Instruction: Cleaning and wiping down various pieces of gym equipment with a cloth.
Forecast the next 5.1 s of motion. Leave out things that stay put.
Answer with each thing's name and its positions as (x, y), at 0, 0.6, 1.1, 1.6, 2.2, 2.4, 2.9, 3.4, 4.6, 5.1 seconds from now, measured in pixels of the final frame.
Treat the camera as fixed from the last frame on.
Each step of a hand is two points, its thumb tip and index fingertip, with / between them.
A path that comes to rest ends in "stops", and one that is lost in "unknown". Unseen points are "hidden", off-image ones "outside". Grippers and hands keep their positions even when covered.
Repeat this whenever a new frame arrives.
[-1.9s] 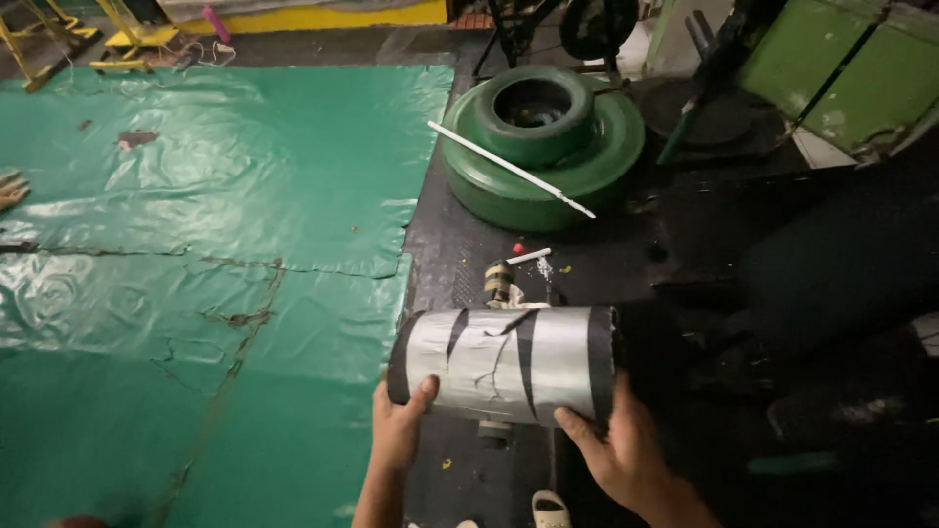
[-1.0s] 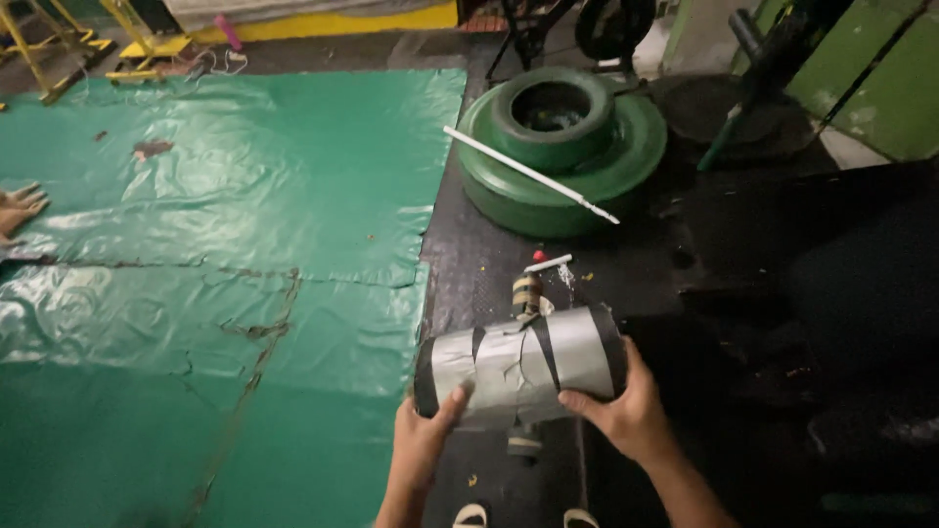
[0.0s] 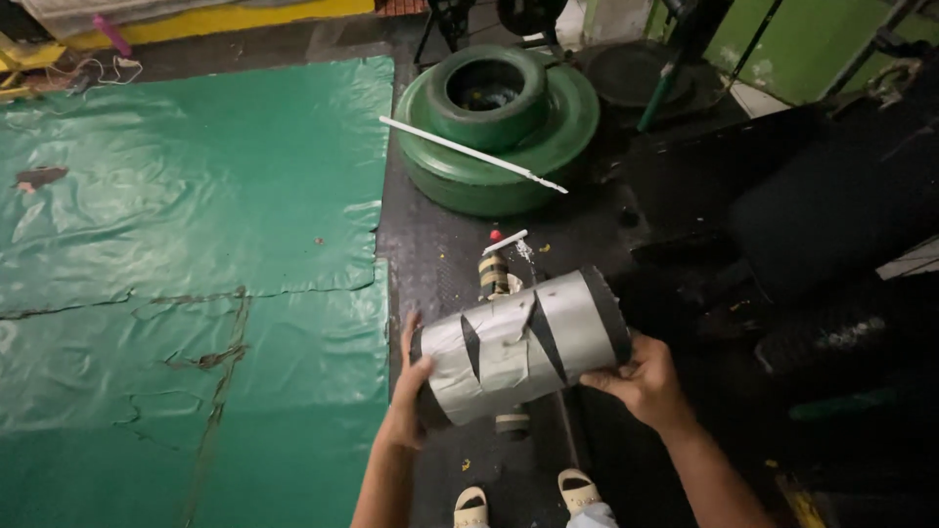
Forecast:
silver-taped foam roller pad: (521, 348) (538, 422) (583, 489) (575, 492) (565, 469) (565, 467) (548, 441) (537, 412) (568, 366) (568, 366)
off-white cleaning cloth: (514, 285) (514, 285) (514, 285) (514, 285) (514, 285) (514, 285) (514, 285) (514, 285) (620, 269) (657, 281)
left hand: (416, 359)/(416, 322) (459, 387)/(473, 371) (551, 477)/(555, 462) (548, 474)/(536, 461) (539, 438)/(541, 422) (541, 429)/(539, 411) (520, 385)/(512, 385) (531, 400)/(498, 393) (549, 358)/(528, 331) (574, 357)/(568, 326)
right hand: (585, 372)/(591, 331) (601, 410)/(595, 381) (620, 507)/(602, 504) (612, 516)/(590, 520) (598, 501)/(576, 507) (594, 509)/(570, 515) (580, 486)/(560, 486) (579, 481)/(561, 508) (621, 347)/(639, 327) (642, 343)/(650, 328)

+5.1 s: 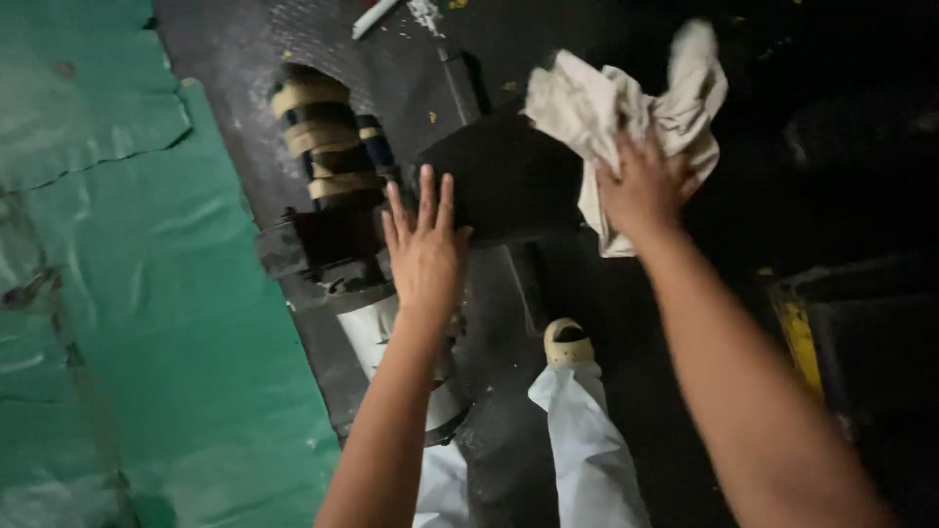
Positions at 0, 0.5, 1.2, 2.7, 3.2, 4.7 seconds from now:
off-white cleaning cloth: (628, 135) (578, 170) (593, 146) (681, 67) (585, 116) (676, 90)
left hand: (466, 232)/(448, 177) (467, 230)/(451, 173) (481, 218)/(447, 146) (503, 259)/(453, 158) (502, 255)/(453, 156) (517, 206)/(459, 142)
right hand: (591, 173)/(609, 139) (565, 222)/(569, 189) (603, 165)/(611, 124) (638, 84)/(672, 50) (552, 172)/(568, 129) (633, 112)/(664, 85)

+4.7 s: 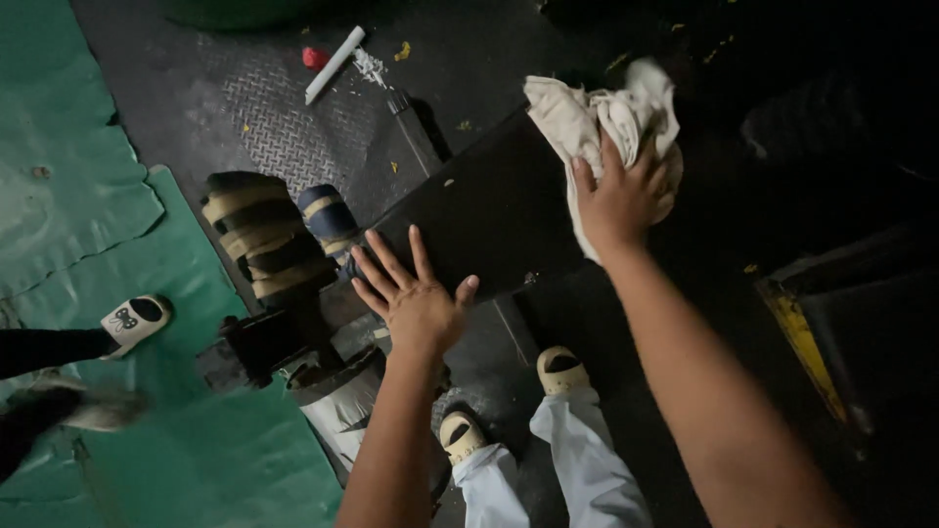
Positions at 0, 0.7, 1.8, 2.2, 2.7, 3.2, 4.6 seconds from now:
off-white cleaning cloth: (609, 147) (601, 151) (496, 230) (487, 222) (536, 310) hidden hidden
left hand: (477, 279)/(410, 228) (478, 275)/(415, 226) (414, 288)/(403, 252) (398, 304)/(390, 278) (390, 286)/(372, 250) unknown
right hand: (578, 165)/(603, 134) (564, 199)/(577, 165) (498, 275)/(501, 238) (487, 277)/(487, 247) (572, 335)/(549, 271) unknown

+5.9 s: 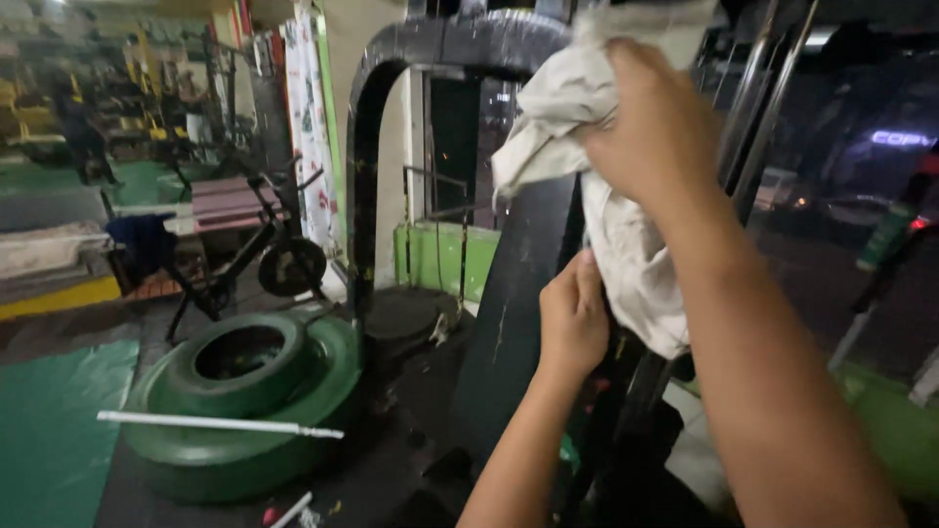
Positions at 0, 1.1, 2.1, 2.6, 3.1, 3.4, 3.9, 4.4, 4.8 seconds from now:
off-white cleaning cloth: (609, 169) (618, 250) (650, 444) (589, 396) (552, 277) (547, 389) (551, 198) (498, 305) (629, 268)
left hand: (588, 252)/(611, 256) (612, 275)/(608, 256) (561, 418)/(549, 387) (561, 322)/(568, 275) (526, 328)/(532, 308) (485, 320)/(514, 292) (532, 333)/(446, 305) (483, 312)/(433, 282) (649, 211)/(587, 169)
right hand: (578, 132)/(611, 44) (594, 232)/(681, 165) (679, 409)/(669, 382) (609, 353)/(620, 327) (564, 313)/(602, 264) (553, 442)/(571, 395) (555, 215)/(594, 131) (499, 348)/(438, 289) (784, 148)/(762, 115)

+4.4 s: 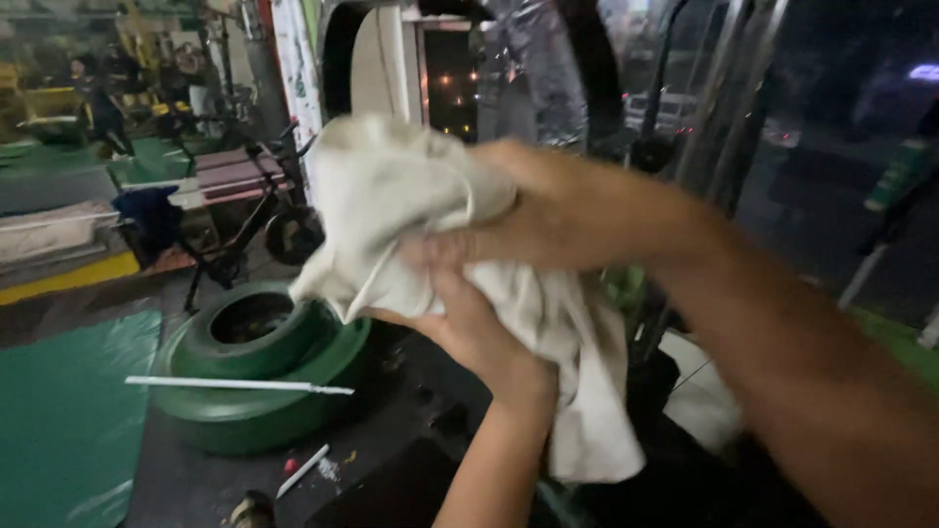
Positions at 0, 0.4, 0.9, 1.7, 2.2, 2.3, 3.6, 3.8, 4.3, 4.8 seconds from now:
off-white cleaning cloth: (455, 257) (588, 220) (584, 206) (536, 283) (499, 382) (499, 387) (527, 373) (540, 373) (514, 447) (503, 465)
left hand: (447, 266)/(408, 243) (602, 163)/(547, 127) (573, 198)/(545, 169) (537, 280)/(514, 240) (506, 368)/(501, 342) (499, 372)/(494, 344) (525, 373)/(502, 348) (551, 364)/(498, 334) (526, 441)/(482, 410) (538, 489)/(475, 466)
right hand: (428, 283)/(388, 241) (709, 94)/(698, 63) (620, 215)/(637, 149) (578, 302)/(567, 211) (505, 378)/(486, 334) (500, 387)/(481, 340) (537, 417)/(558, 362) (538, 408)/(549, 354) (506, 478)/(517, 443) (524, 466)/(520, 458)

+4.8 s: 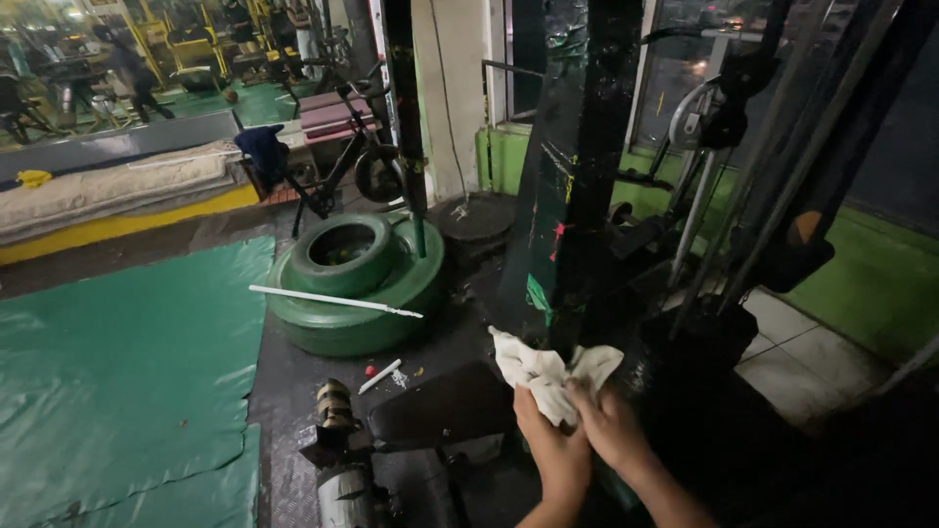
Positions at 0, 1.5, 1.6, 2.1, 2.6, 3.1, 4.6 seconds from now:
off-white cleaning cloth: (552, 377) (593, 458) (593, 464) (595, 473) (593, 482) (553, 424) (142, 507)
left hand: (583, 402)/(523, 373) (588, 452)/(613, 449) (592, 454)/(614, 457) (595, 463)/(608, 471) (606, 471)/(612, 470) (564, 454)/(546, 430) (75, 525)/outside
right hand: (573, 381)/(571, 376) (607, 404)/(583, 390) (608, 405)/(582, 395) (588, 412)/(575, 412) (579, 415)/(567, 415) (590, 409)/(588, 389) (252, 443)/(255, 441)

